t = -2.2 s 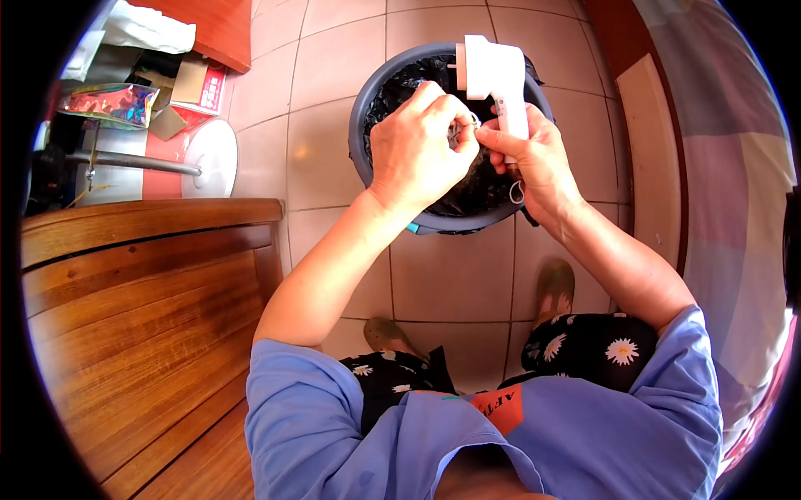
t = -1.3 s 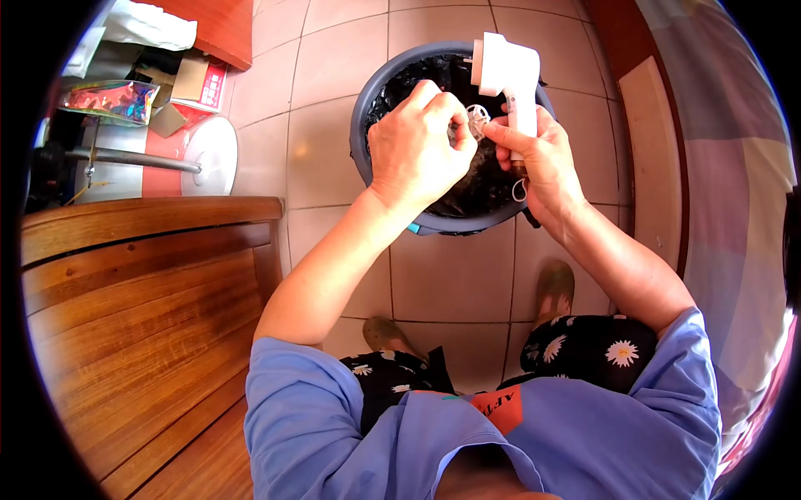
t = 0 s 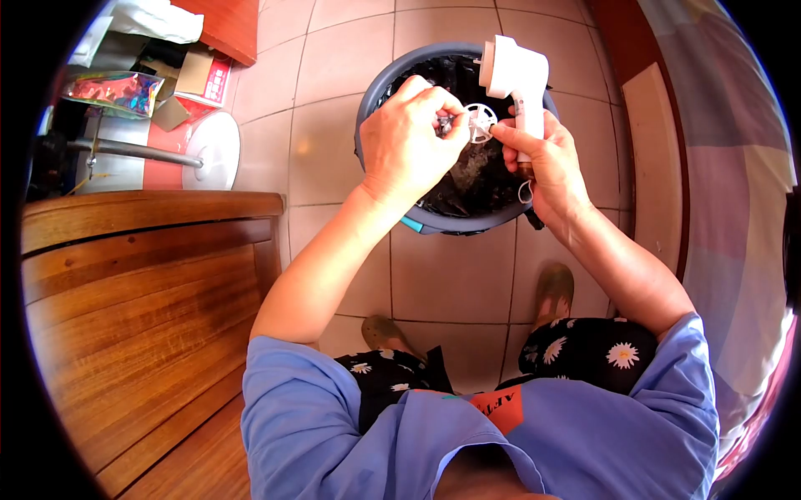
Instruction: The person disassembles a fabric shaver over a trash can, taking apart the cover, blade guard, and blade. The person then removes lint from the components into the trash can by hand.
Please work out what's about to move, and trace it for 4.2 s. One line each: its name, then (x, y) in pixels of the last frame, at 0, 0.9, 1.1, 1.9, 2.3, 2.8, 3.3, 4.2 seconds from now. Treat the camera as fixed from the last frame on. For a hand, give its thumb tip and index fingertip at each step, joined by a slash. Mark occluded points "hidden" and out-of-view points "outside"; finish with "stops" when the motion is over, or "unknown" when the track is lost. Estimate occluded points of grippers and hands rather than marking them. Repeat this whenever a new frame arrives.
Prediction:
white fabric shaver body: (524, 86) (499, 79) (503, 79) (509, 79) (506, 80) (521, 83) (502, 79) (494, 82)
left hand: (456, 119)/(455, 118) (471, 128)/(460, 126) (472, 128)/(462, 126) (471, 125)/(464, 118) (468, 128)/(465, 124) (463, 132)/(453, 125) (464, 128)/(455, 117) (471, 126)/(460, 122)
right hand: (494, 129)/(509, 119) (480, 140)/(501, 113) (482, 139)/(504, 112) (485, 133)/(507, 113) (485, 137)/(506, 115) (492, 131)/(510, 112) (479, 140)/(499, 113) (479, 141)/(499, 112)

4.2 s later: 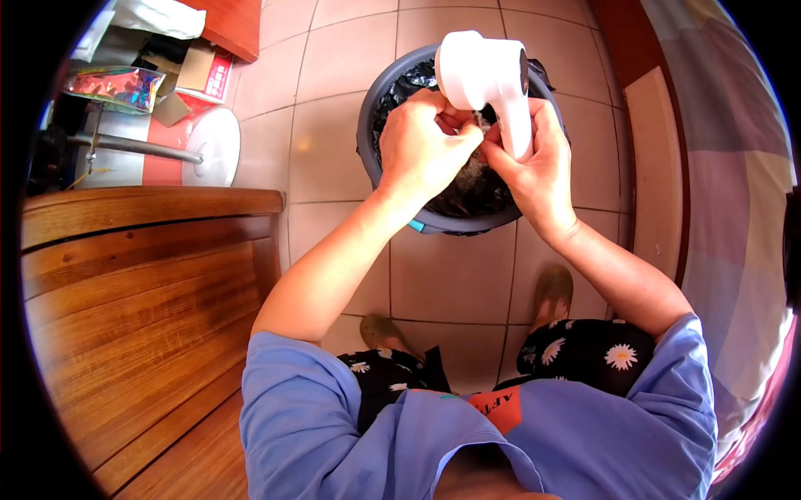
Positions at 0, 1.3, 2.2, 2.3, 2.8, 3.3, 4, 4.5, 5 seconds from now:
white fabric shaver body: (498, 82) (500, 82) (517, 79) (518, 82) (508, 80) (494, 84) (502, 81) (490, 85) (511, 76)

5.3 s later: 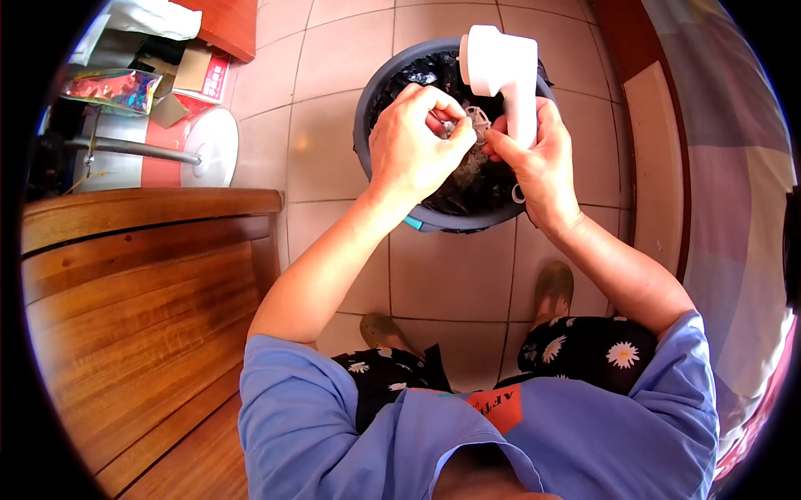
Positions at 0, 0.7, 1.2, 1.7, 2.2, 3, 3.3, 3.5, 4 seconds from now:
white fabric shaver body: (512, 76) (501, 81) (516, 82) (496, 81) (499, 80) (495, 82) (512, 82) (514, 87) (504, 88)

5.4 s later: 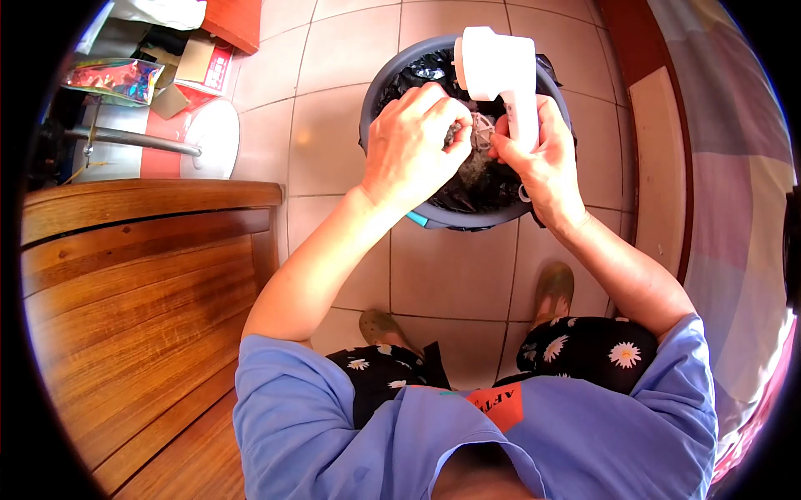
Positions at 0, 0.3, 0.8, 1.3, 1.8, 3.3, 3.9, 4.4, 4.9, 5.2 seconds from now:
left hand: (461, 127)/(457, 122) (462, 128)/(458, 121) (451, 132)/(445, 126) (457, 127)/(459, 121) (457, 137)/(455, 128) (459, 139)/(456, 133) (453, 134)/(449, 123) (441, 129)/(440, 116) (461, 132)/(464, 121) (464, 138)/(468, 125)

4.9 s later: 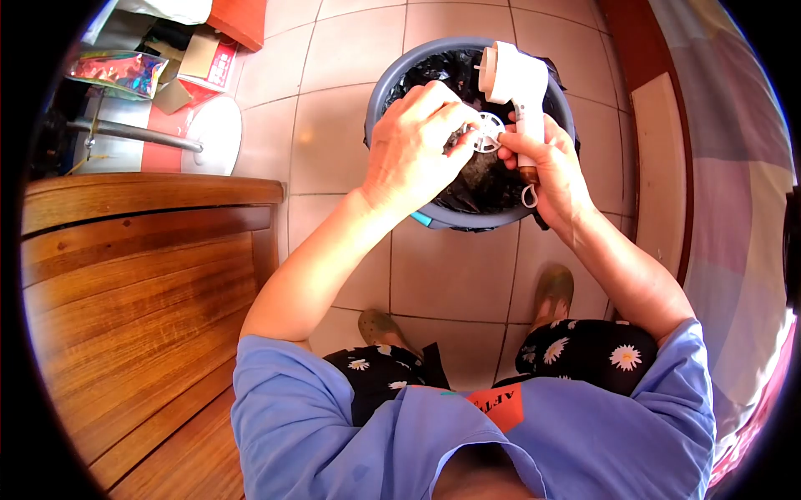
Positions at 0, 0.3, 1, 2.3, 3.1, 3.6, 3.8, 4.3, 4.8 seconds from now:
left hand: (468, 132)/(472, 122) (470, 139)/(476, 126) (451, 117)/(449, 112) (466, 139)/(459, 126) (491, 152)/(483, 162) (458, 122)/(463, 104) (461, 124)/(468, 104) (464, 133)/(466, 121) (471, 126)/(457, 123)

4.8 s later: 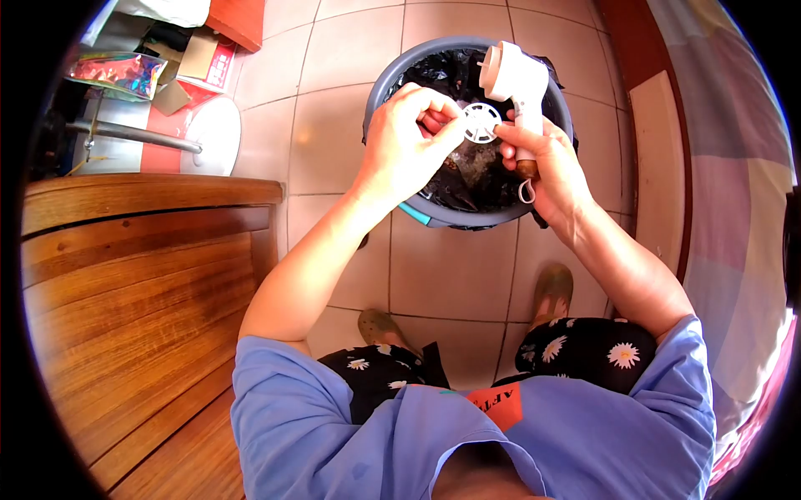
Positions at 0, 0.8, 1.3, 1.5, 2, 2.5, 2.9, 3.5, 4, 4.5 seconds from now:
round white blade disc: (481, 122) (487, 120) (485, 119) (485, 116) (486, 114) (482, 116) (481, 116) (472, 129) (471, 136) (475, 127)
left hand: (469, 125)/(455, 122) (480, 133)/(475, 128) (479, 132)/(471, 128) (474, 129)/(469, 122) (468, 139)/(466, 132) (475, 139)/(477, 129) (450, 121)/(444, 103) (454, 109)/(460, 115) (463, 119)/(465, 121) (444, 101)/(453, 99)

